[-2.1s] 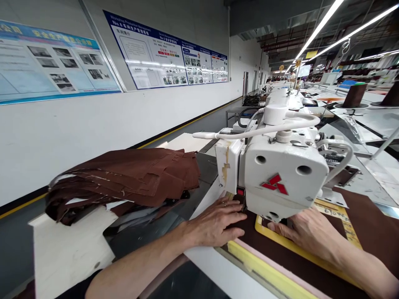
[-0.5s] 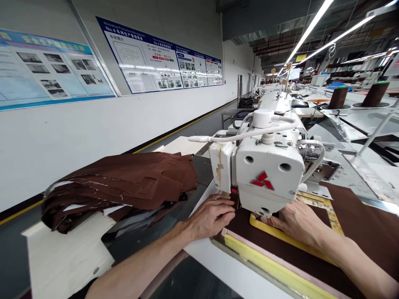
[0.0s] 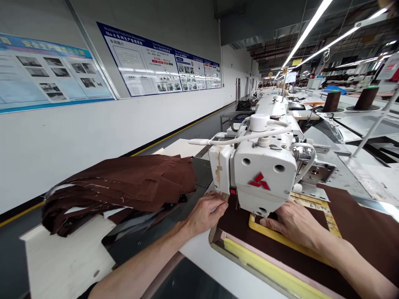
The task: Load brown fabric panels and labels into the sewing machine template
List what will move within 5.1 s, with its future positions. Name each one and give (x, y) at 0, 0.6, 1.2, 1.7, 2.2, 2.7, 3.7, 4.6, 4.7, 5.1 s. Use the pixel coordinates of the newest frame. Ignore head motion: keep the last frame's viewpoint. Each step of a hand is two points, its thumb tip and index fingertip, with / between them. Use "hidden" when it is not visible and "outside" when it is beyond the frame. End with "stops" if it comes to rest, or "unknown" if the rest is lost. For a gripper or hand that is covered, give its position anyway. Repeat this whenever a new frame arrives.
brown fabric panel with white label: (292, 226) (295, 238) (296, 256) (296, 262) (294, 261) (293, 260) (292, 263) (299, 263) stops
left hand: (227, 205)/(229, 211) (240, 230)/(246, 233) (256, 274)/(256, 258) (257, 290)/(255, 274) (263, 260)/(262, 244) (271, 260)/(265, 231) (275, 258)/(267, 238) (299, 279)/(292, 249) (305, 285)/(294, 250) (323, 296)/(306, 255)
right hand: (264, 218)/(266, 213) (262, 233)/(265, 223) (261, 251)/(259, 225) (261, 263)/(258, 235) (266, 251)/(260, 226) (268, 250)/(259, 230) (275, 249)/(265, 233) (312, 262)/(302, 241) (315, 261)/(304, 241) (320, 260)/(310, 242)

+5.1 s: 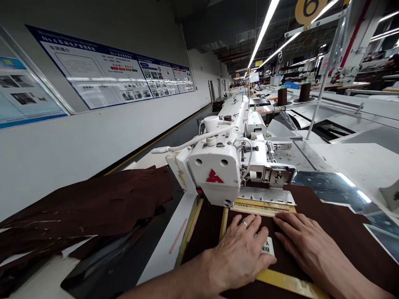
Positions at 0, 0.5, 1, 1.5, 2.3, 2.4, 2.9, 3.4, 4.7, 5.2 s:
left hand: (280, 264)/(269, 233) (285, 264)/(276, 237) (285, 263)/(277, 237) (282, 262)/(276, 237) (282, 262)/(277, 237) (282, 261)/(276, 237) (284, 263)/(276, 237) (283, 262)/(276, 236) (285, 268)/(285, 235) (313, 282)/(303, 239)
right hand: (280, 234)/(273, 220) (283, 230)/(276, 219) (284, 230)/(278, 222) (283, 232)/(276, 221) (283, 233)/(275, 222) (283, 234)/(275, 223) (284, 235)/(276, 222) (283, 235)/(276, 221) (310, 223)/(299, 214) (307, 232)/(295, 224)

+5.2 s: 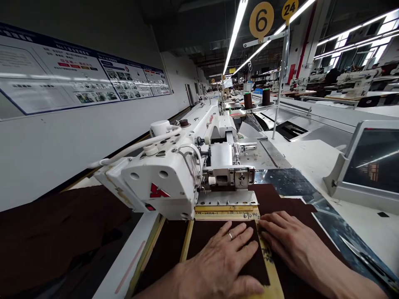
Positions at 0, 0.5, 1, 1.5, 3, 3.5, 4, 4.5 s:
left hand: (267, 295)/(262, 245) outside/(251, 244) outside/(237, 245) outside/(241, 243) (242, 232)/(240, 233) (244, 234)/(242, 236) (235, 250)/(243, 245) (231, 259)/(240, 254)
right hand: (267, 235)/(258, 228) (259, 245)/(249, 235) (252, 255)/(245, 235) (249, 255)/(246, 229) (259, 230)/(252, 218) (253, 237)/(253, 239) (252, 253)/(250, 251) (250, 262)/(244, 255)

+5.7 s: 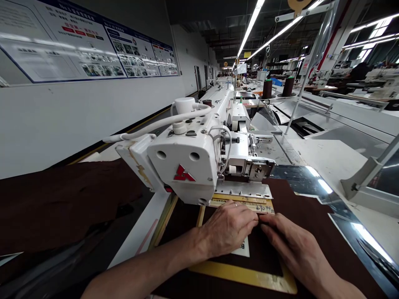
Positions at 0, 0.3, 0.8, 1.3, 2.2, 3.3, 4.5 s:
left hand: (257, 224)/(256, 227) (257, 224)/(257, 226) (259, 228)/(256, 231) (262, 226)/(262, 228) (258, 218)/(251, 226) (255, 237)/(259, 225) (260, 253)/(264, 227)
right hand: (268, 232)/(261, 220) (269, 229)/(265, 229) (269, 230)/(266, 232) (269, 228)/(271, 234) (269, 220)/(270, 227) (267, 215)/(267, 219) (262, 236)/(259, 221)

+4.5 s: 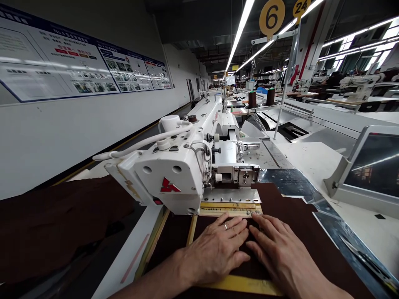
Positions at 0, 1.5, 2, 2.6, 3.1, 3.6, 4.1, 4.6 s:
left hand: (249, 258)/(253, 232) (251, 288)/(244, 234) (252, 289)/(244, 235) (252, 285)/(243, 236) (251, 285)/(243, 236) (250, 284)/(245, 238) (249, 284)/(246, 241) (247, 284)/(247, 242)
right hand: (252, 241)/(249, 226) (255, 245)/(250, 228) (256, 245)/(250, 230) (258, 251)/(250, 231) (258, 249)/(250, 231) (257, 245)/(250, 231) (257, 244)/(250, 230) (253, 251)/(247, 239)

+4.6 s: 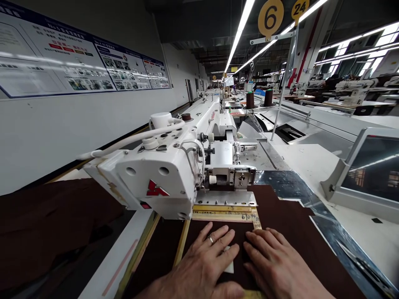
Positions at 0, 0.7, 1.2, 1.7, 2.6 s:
left hand: (241, 297)/(242, 249) (245, 286)/(243, 246) (256, 286)/(250, 244) outside/(256, 289) (264, 295)/(272, 296)
right hand: (248, 260)/(242, 247) (255, 277)/(246, 241) (266, 281)/(249, 239) (266, 268)/(249, 239) (265, 257)/(250, 240)

